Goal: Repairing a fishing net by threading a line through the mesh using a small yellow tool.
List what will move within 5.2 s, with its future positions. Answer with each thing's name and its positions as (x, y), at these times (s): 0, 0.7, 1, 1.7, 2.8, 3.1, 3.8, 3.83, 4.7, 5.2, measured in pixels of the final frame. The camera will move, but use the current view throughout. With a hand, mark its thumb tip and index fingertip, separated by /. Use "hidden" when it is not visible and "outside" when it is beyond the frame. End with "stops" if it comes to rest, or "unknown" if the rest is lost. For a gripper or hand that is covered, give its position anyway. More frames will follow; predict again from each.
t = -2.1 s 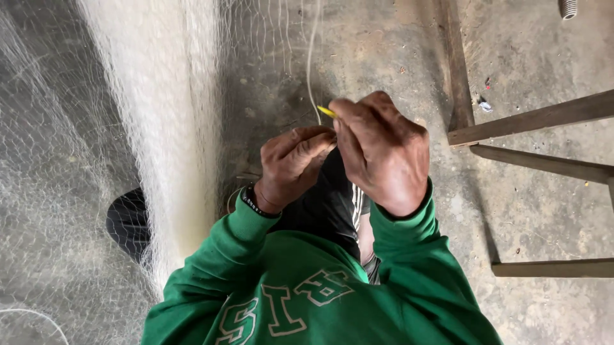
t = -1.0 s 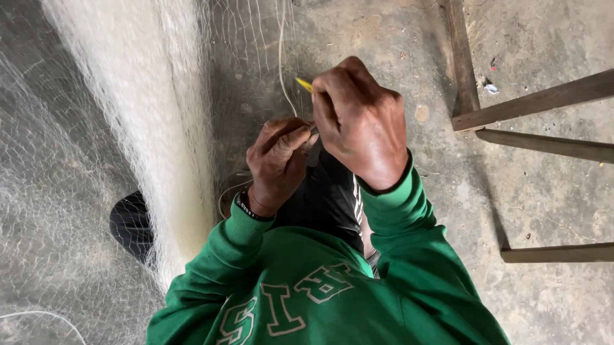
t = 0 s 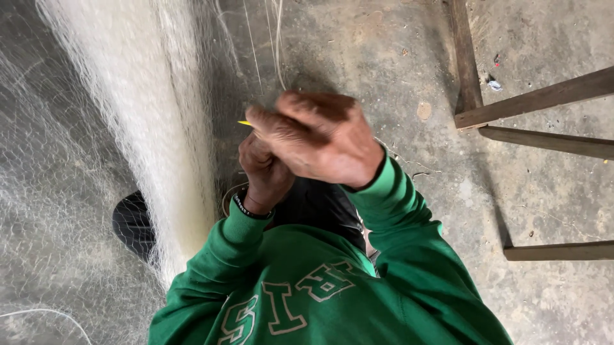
small yellow netting needle: (247, 123) (222, 185) (263, 143) (324, 123) (288, 112) (294, 96) (279, 101) (276, 106) (262, 118) (250, 137)
white fishing net: (153, 105) (142, 109) (145, 113) (147, 122) (154, 109) (149, 103) (150, 101) (149, 101) (164, 101) (166, 101)
white cord: (280, 75) (258, 93) (256, 90) (237, 68) (266, 78) (272, 70) (257, 84) (256, 84) (254, 82) (260, 84)
left hand: (288, 139)/(278, 157) (224, 135)/(243, 122) (216, 135)/(231, 131) (289, 105)/(290, 111) (238, 122)/(255, 115) (244, 112)/(259, 110) (214, 110)/(233, 105) (213, 111)/(233, 106) (211, 126)/(232, 112) (223, 122)/(245, 112)
right hand: (255, 122)/(253, 110) (179, 223)/(183, 222) (269, 150)/(266, 137) (299, 121)/(307, 92) (278, 120)/(277, 91) (261, 99)/(267, 106) (280, 108)/(279, 97) (279, 112)/(278, 101) (274, 117)/(261, 105) (258, 128)/(256, 129)

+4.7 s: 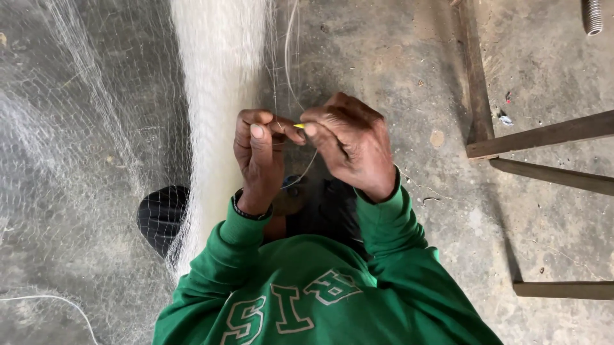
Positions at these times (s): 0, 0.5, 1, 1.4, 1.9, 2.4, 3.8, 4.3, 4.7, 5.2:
small yellow netting needle: (300, 126) (289, 141) (218, 269) (203, 251) (194, 273) (192, 320) (223, 307) (214, 311) (216, 312) (204, 323)
white fishing net: (217, 105) (218, 106) (207, 102) (212, 103) (211, 99) (211, 99) (198, 101) (198, 100) (196, 100) (190, 100)
white cord: (294, 96) (298, 98) (305, 105) (320, 109) (330, 102) (321, 106) (297, 105) (300, 104) (292, 99) (283, 96)
left hand: (253, 130)/(271, 121) (263, 128)/(282, 122) (277, 130)/(286, 113) (293, 135)/(307, 128) (307, 121)/(322, 111) (287, 124)/(303, 117) (270, 145)/(267, 126) (278, 141)/(275, 123) (278, 147)/(270, 123) (279, 131)/(280, 120)
right hand: (311, 125)/(300, 115) (297, 134)/(295, 135) (217, 249)/(213, 246) (206, 256)/(188, 261) (197, 290)/(174, 291) (206, 308)/(187, 307) (231, 305)/(221, 305) (222, 309)/(212, 310) (222, 310)/(208, 309) (211, 318)/(200, 319)

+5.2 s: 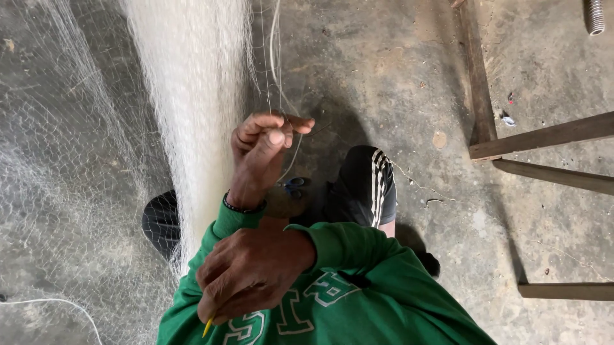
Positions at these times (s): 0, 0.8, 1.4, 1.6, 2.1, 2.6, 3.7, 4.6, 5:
small yellow netting needle: (208, 326) (205, 317) (293, 148) (299, 123) (295, 119) (285, 132) (381, 121) (387, 182) (416, 155)
white cord: (286, 101) (295, 102) (282, 97) (286, 99) (285, 96) (286, 97) (281, 93) (298, 91) (284, 87)
left hand: (282, 135)/(283, 124) (253, 126)/(290, 123) (286, 127)/(290, 124) (279, 129)/(287, 126) (281, 132)/(288, 122) (287, 122)/(295, 131) (307, 117)/(301, 136) (277, 112)/(301, 120) (265, 106)/(267, 99)
right hand: (216, 321)/(204, 322) (214, 314)/(202, 311) (303, 134)/(302, 133) (318, 111)/(306, 117) (312, 118)/(298, 109) (289, 127)/(282, 118) (347, 122)/(351, 126) (347, 182)/(331, 176) (377, 151)/(369, 148)

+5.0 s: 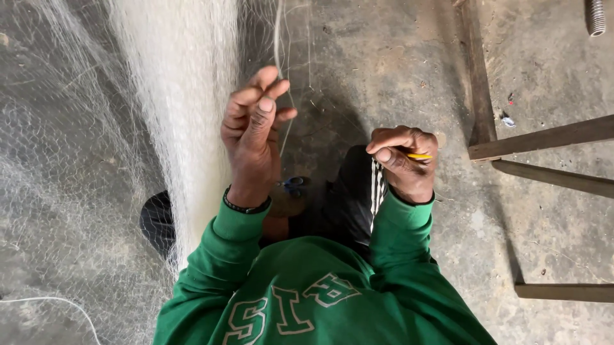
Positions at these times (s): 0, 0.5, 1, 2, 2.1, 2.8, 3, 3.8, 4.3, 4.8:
small yellow netting needle: (418, 156) (381, 157) (340, 176) (319, 195) (323, 197) (308, 165) (288, 123) (252, 156) (242, 257) (252, 253)
white cord: (285, 86) (281, 92) (272, 96) (275, 104) (277, 106) (276, 106) (273, 107) (275, 99) (273, 107) (277, 108)
left hand: (266, 105)/(268, 98) (248, 121)/(240, 114) (249, 145)/(235, 132) (243, 152)/(227, 140) (252, 154)/(233, 143) (267, 156)/(242, 147) (268, 157)/(242, 143) (276, 158)/(262, 146) (259, 152)/(245, 141) (254, 156)/(245, 136)
right hand: (379, 152)/(370, 148) (341, 149)/(338, 146) (306, 169)/(298, 167) (284, 185)/(276, 186) (289, 184)/(278, 184) (301, 177)/(277, 137) (296, 127)/(286, 117) (253, 152)/(255, 147) (241, 234)/(242, 234) (263, 241)/(252, 239)

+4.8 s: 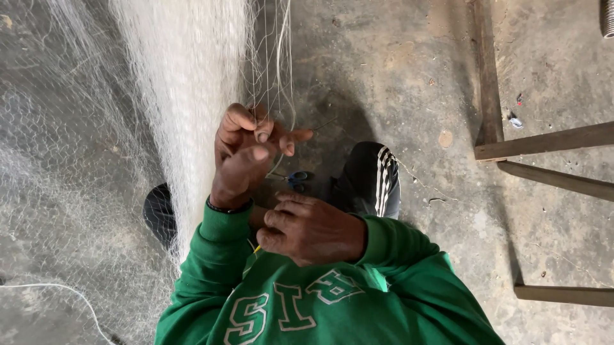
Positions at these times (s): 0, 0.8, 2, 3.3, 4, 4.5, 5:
small yellow netting needle: (258, 248) (291, 144) (261, 294) (310, 171) (302, 143) (409, 198) (374, 225)
white cord: (289, 102) (290, 97) (295, 105) (291, 104) (302, 103) (294, 99) (287, 99)
left hand: (264, 150)/(255, 129) (285, 152)/(270, 136) (269, 147)/(262, 128) (272, 135)/(270, 139) (281, 145)/(280, 135) (269, 132)/(266, 123) (290, 157)/(276, 140)
right hand: (270, 236)/(258, 235) (301, 139)/(294, 143) (274, 280)/(257, 283) (344, 179)/(325, 157) (305, 145)/(305, 139) (379, 218)/(370, 223) (371, 230)/(354, 234)

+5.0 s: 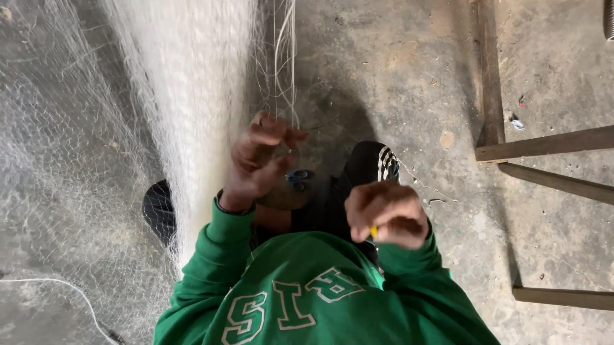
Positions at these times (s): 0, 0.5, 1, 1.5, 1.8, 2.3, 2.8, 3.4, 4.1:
small yellow netting needle: (374, 231) (311, 152) (297, 160) (306, 156) (300, 156) (293, 176) (272, 248) (448, 308) (484, 176)
white fishing net: (190, 105) (208, 107) (218, 108) (218, 112) (218, 113) (227, 114) stops
white cord: (288, 102) (299, 107) (304, 108) (303, 110) (306, 113) (310, 114) (316, 115) (312, 113) (318, 116)
left hand: (291, 160)/(276, 143) (265, 151)/(266, 155) (279, 154)/(283, 154) (279, 161)/(279, 158) (280, 161)/(282, 155) (290, 160)/(295, 153) (292, 157)/(296, 149) (271, 137)/(271, 132) (270, 141)/(264, 135)
right hand: (370, 236)/(354, 239) (321, 154)/(313, 154) (308, 153)/(302, 159) (324, 157)/(316, 158) (315, 155)/(310, 160) (299, 179)/(295, 166) (279, 237)/(271, 246) (459, 292)/(444, 298) (480, 165)/(481, 173)

